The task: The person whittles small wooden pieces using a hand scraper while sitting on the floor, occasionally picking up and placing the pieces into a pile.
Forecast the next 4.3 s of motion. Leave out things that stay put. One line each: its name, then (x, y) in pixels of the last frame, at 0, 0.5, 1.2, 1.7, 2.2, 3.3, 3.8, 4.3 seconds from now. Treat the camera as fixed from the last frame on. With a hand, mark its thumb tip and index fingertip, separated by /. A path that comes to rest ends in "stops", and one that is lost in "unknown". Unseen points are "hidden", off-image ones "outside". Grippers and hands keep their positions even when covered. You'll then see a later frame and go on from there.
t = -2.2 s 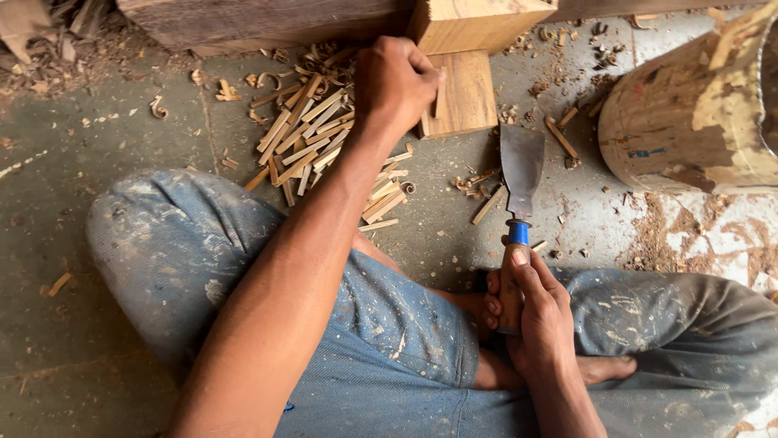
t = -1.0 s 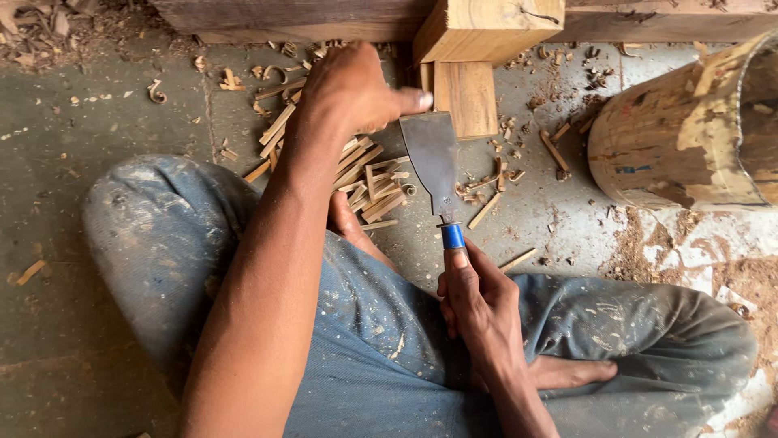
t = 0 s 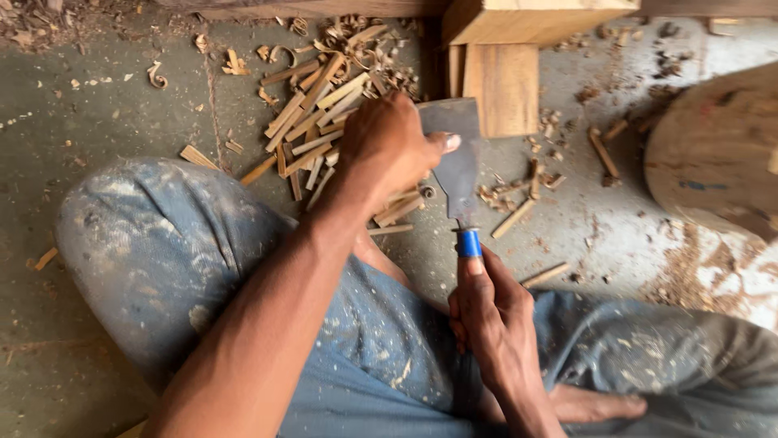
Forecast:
hand scraper with blue collar: (467, 229) (478, 192) (553, 272) (505, 266) (455, 228) (559, 279) (547, 255) (568, 260)
small wooden stick: (455, 71) (456, 68) (459, 66) (453, 86) (446, 71) (465, 78) hidden hidden
left hand: (446, 144)/(413, 156) (454, 81)/(423, 113) (461, 76)/(451, 78) (456, 75)/(430, 98) (443, 140)/(413, 150) (469, 80)/(449, 84) outside/(726, 142) (509, 105)/(480, 94)
right hand: (472, 257)/(453, 247) (483, 227)/(460, 239) (535, 316)/(519, 315) (488, 312)/(485, 285) (455, 264)/(441, 263) (555, 315)/(524, 302) (544, 293)/(514, 275) (556, 298)/(527, 281)

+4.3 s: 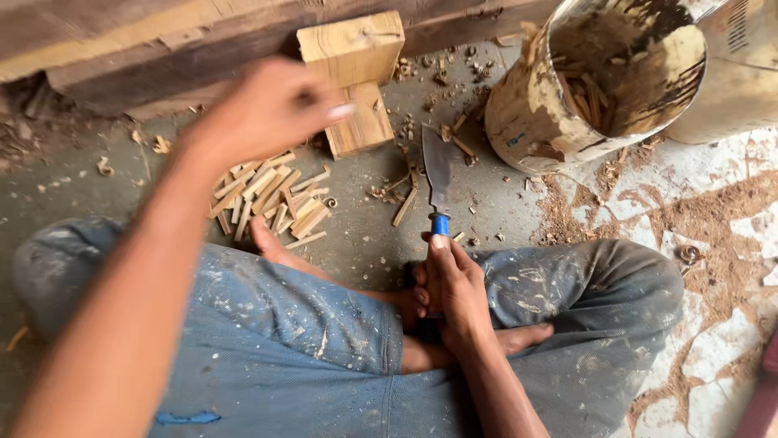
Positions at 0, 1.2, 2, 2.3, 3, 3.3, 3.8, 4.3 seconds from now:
hand scraper with blue collar: (439, 214) (430, 211) (433, 214) (433, 215) (432, 215) (432, 213) (433, 209) (423, 214)
small wooden stick: hidden hidden hidden (307, 183) (316, 164) (324, 147) (336, 123) (331, 118)
left hand: (340, 115)/(324, 115) (260, 175)/(274, 171) (302, 188)/(302, 194) (300, 167)/(302, 164) (310, 150)/(313, 133) (323, 106)/(320, 100) (338, 123)/(328, 128) (332, 118)/(327, 126)

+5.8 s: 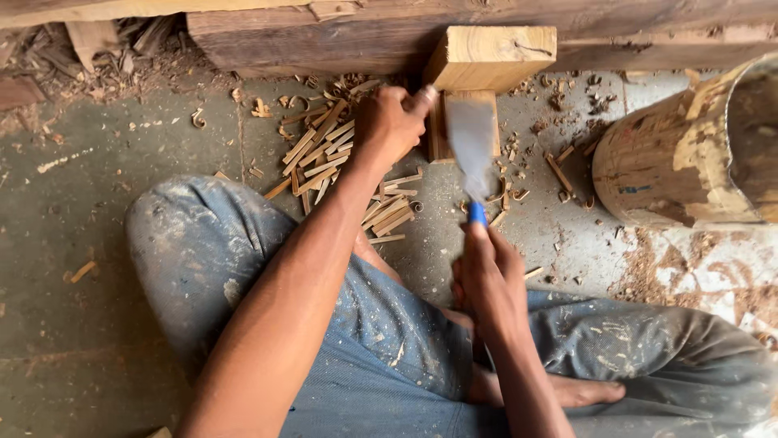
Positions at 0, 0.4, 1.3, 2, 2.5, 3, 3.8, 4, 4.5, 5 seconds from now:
hand scraper with blue collar: (475, 202) (487, 245) (444, 206) (511, 259) (508, 253) (512, 260) (516, 254) (521, 254) stops
small wooden stick: (434, 116) (426, 114) hidden (434, 111) (474, 140) hidden hidden hidden hidden hidden
left hand: (435, 99)/(418, 115) (429, 127)/(419, 132) (426, 142)/(409, 158) (436, 127)/(424, 126) (473, 149)/(473, 147) (715, 83)/(687, 63) (320, 157)/(328, 168) (327, 166)/(330, 175) (331, 150)/(335, 151) (329, 148)/(338, 147)
right hand: (474, 231)/(456, 233) (487, 274)/(468, 267) (447, 225)/(434, 239) (515, 289)/(492, 280) (513, 283)/(486, 276) (507, 290)/(488, 292) (509, 286)/(494, 274) stops

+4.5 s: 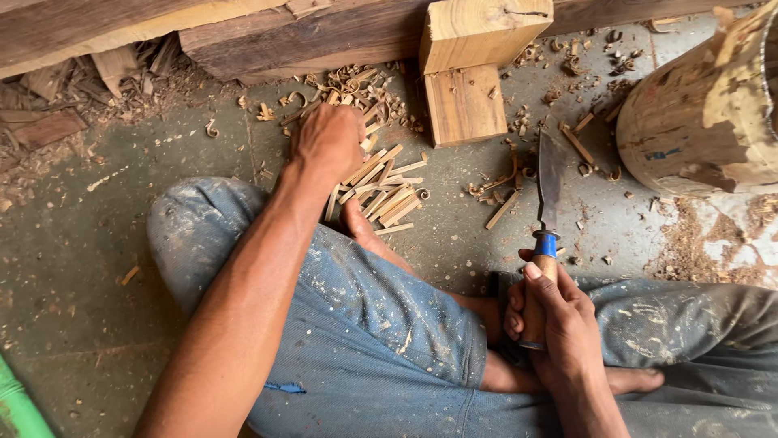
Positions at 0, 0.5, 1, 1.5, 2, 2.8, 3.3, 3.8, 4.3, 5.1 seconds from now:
hand scraper with blue collar: (546, 234) (545, 234) (546, 233) (543, 231) (539, 228) (537, 226) (540, 227) (542, 224) (478, 213) (462, 213)
small wooden stick: hidden hidden (397, 129) hidden hidden (518, 138) (435, 107) (454, 104) (451, 93) (435, 98)
left hand: (351, 143)/(355, 143) (350, 141)/(359, 139) (403, 118)/(400, 120) (484, 89)/(480, 98) (485, 110)/(483, 109) (505, 151)/(494, 148) (433, 89)/(429, 90) (453, 108)/(440, 112) (452, 93)/(433, 100) (441, 103)/(412, 109)
right hand: (534, 269)/(519, 254) (533, 271)/(519, 255) (530, 271)/(521, 259) (529, 265)/(518, 253) (525, 265)/(516, 251) (525, 263)/(515, 249) (528, 263)/(518, 249) (527, 265)/(525, 242) (474, 243)/(478, 227) (465, 234)/(461, 227)

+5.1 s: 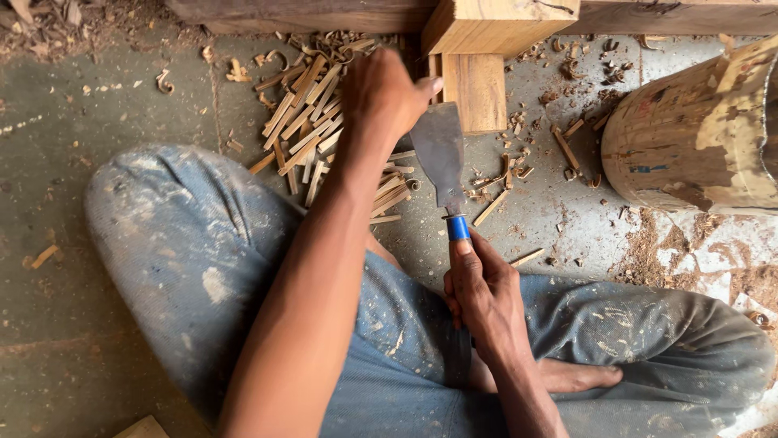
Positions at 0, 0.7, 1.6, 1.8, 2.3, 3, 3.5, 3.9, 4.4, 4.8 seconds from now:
hand scraper with blue collar: (455, 215) (448, 184) (490, 224) (469, 227) (443, 216) (463, 234) (603, 296) (581, 286) (574, 273) (571, 270)
small wooden stick: (433, 75) hidden (443, 83) (423, 91) (424, 79) (424, 79) (495, 238) (462, 108) (466, 96) (468, 86)
left hand: (436, 81)/(401, 83) (426, 106)/(414, 118) (442, 78)/(438, 89) (418, 71)/(393, 99) (429, 149)/(405, 165) (436, 128)/(410, 133) (479, 230)/(473, 221) (455, 107)/(459, 105) (471, 96)/(474, 94) (483, 107)/(487, 97)
right hand: (460, 241)/(448, 229) (449, 206)/(438, 204) (485, 257)/(467, 265) (472, 257)/(454, 249) (447, 239)/(432, 248) (472, 260)/(453, 283) (600, 330)/(573, 311) (581, 320)/(560, 301) (576, 306)/(555, 291) (573, 301)/(554, 286)

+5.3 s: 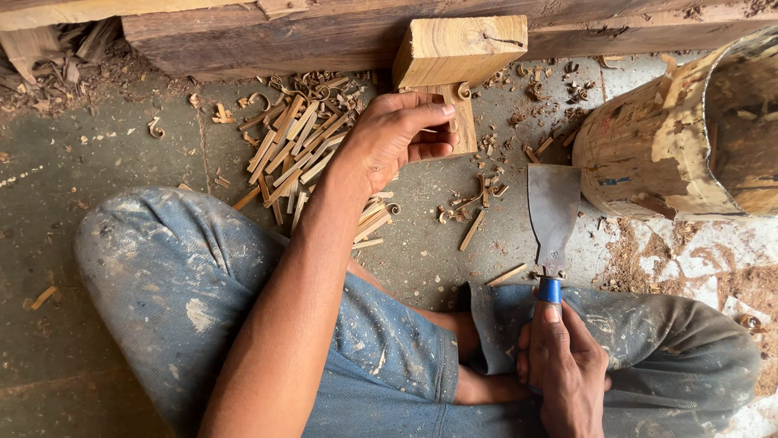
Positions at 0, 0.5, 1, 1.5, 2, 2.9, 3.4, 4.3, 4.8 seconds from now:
hand scraper with blue collar: (550, 276) (549, 278) (548, 276) (546, 275) (547, 278) (475, 246) (431, 228) (537, 307) (533, 300)
small wooden stick: (438, 103) (448, 111) (454, 98) (417, 102) (419, 112) (413, 107) (413, 107) (415, 101) (463, 99)
left hand: (452, 111)/(453, 113) (447, 114)/(446, 109) (452, 116)/(451, 85) (413, 106)/(407, 93) (401, 122)/(401, 123) (400, 100)/(378, 137) (416, 163)/(387, 172) (420, 108)/(403, 112) (450, 119)/(455, 109)
right hand: (552, 307)/(536, 295) (550, 309)/(534, 298) (548, 308)/(531, 300) (548, 308)/(528, 300) (548, 308)/(529, 298) (482, 278)/(462, 288) (437, 249)/(422, 268) (533, 345)/(517, 343) (529, 338)/(517, 321)

